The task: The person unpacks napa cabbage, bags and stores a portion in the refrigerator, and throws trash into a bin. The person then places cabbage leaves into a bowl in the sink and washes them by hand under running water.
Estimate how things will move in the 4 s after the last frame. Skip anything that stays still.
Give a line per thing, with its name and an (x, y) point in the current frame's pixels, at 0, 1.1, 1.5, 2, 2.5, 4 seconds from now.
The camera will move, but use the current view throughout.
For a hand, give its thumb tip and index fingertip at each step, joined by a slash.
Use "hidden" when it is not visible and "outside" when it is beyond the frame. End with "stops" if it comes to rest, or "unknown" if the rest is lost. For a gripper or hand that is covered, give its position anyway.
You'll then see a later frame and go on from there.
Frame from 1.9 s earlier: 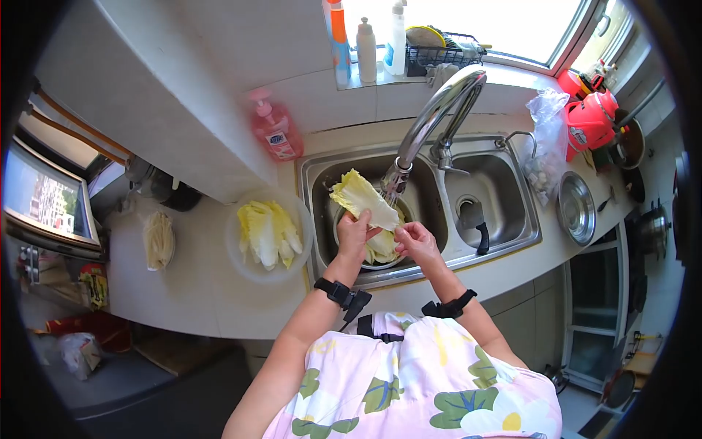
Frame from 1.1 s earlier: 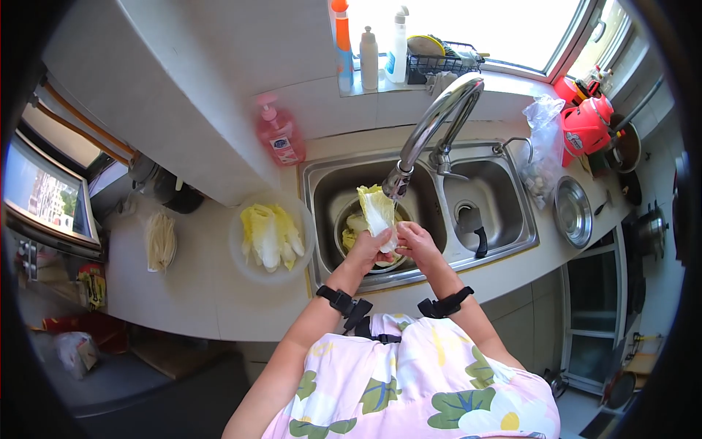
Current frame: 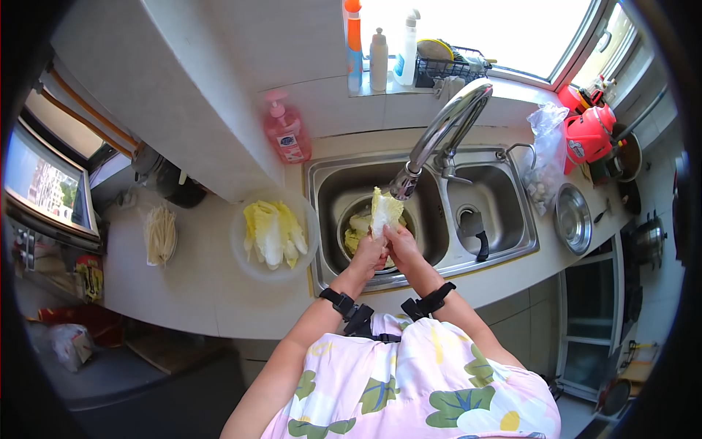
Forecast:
napa cabbage leaf: (385, 213) (375, 225) (311, 213) (263, 236) stops
napa cabbage leaf: hidden hidden hidden (365, 222) (384, 210) (378, 214)
left hand: (386, 229)/(390, 239) (365, 232)/(367, 234) (300, 227)/(303, 226) (296, 250)/(282, 231) (356, 233)/(351, 220) (377, 222)/(377, 214)
right hand: (386, 223)/(379, 224) (397, 225)/(394, 224) (395, 238)/(399, 226) (374, 245)/(366, 229) (395, 221)/(400, 214) (385, 228)/(385, 224)

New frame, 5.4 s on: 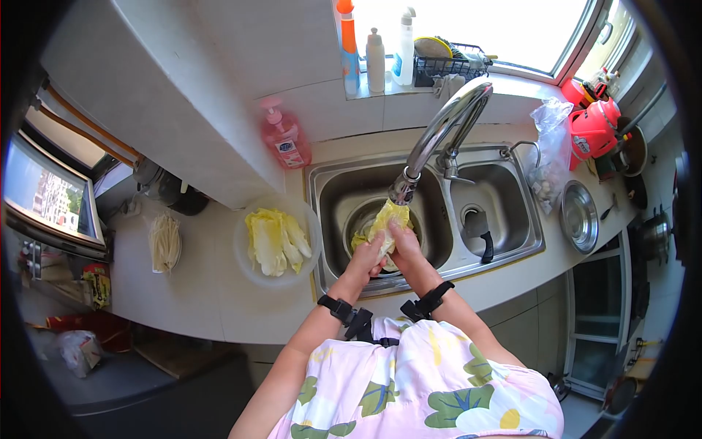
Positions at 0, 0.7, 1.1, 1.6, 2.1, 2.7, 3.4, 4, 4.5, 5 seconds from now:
napa cabbage leaf: (388, 224) (387, 219) (368, 228) (274, 214) (269, 232) stops
napa cabbage leaf: hidden hidden hidden hidden (381, 235) (379, 218) (389, 227) (380, 227) stops
left hand: (383, 234)/(387, 245) (387, 232)/(388, 230) (354, 237)/(349, 235) (280, 231)/(274, 223) (342, 237)/(339, 222) (381, 217)/(388, 215) (383, 229)/(388, 220) (377, 227)/(378, 218) (384, 228)/(385, 216) (384, 229)/(383, 218)
right hand: (392, 218)/(385, 217) (393, 221)/(386, 215) (409, 228)/(416, 221) (403, 225)/(409, 215) (389, 229)/(389, 222) (394, 239)/(393, 225) (398, 219)/(396, 223) (407, 220)/(406, 210) (397, 228)/(398, 208) (416, 218)/(420, 204)

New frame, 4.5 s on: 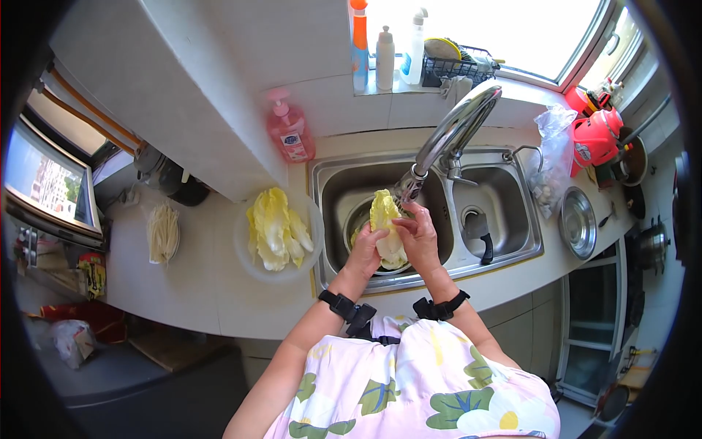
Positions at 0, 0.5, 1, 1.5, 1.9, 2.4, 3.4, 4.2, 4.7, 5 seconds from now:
napa cabbage leaf: (385, 222) (385, 221) (347, 220) (273, 219) (273, 226) stops
napa cabbage leaf: hidden hidden hidden hidden (386, 236) (398, 224) (377, 215) (395, 223) (396, 221) (394, 214)
left hand: (388, 225)/(389, 213) (388, 226)/(387, 216) (337, 224)/(335, 211) (310, 234)/(301, 216) (355, 241)/(354, 229) (395, 229)/(396, 229) (383, 229)/(373, 218) (381, 229)/(379, 221) (384, 214)/(384, 206) (396, 227)/(395, 211)
right hand: (401, 226)/(403, 206) (420, 217)/(424, 203) (413, 234)/(413, 227) (388, 250)/(382, 234) (391, 245)/(384, 232) (410, 219)/(405, 208) (392, 228)/(385, 224) (397, 226)/(393, 221) (406, 221)/(401, 215) (402, 218)/(395, 217)

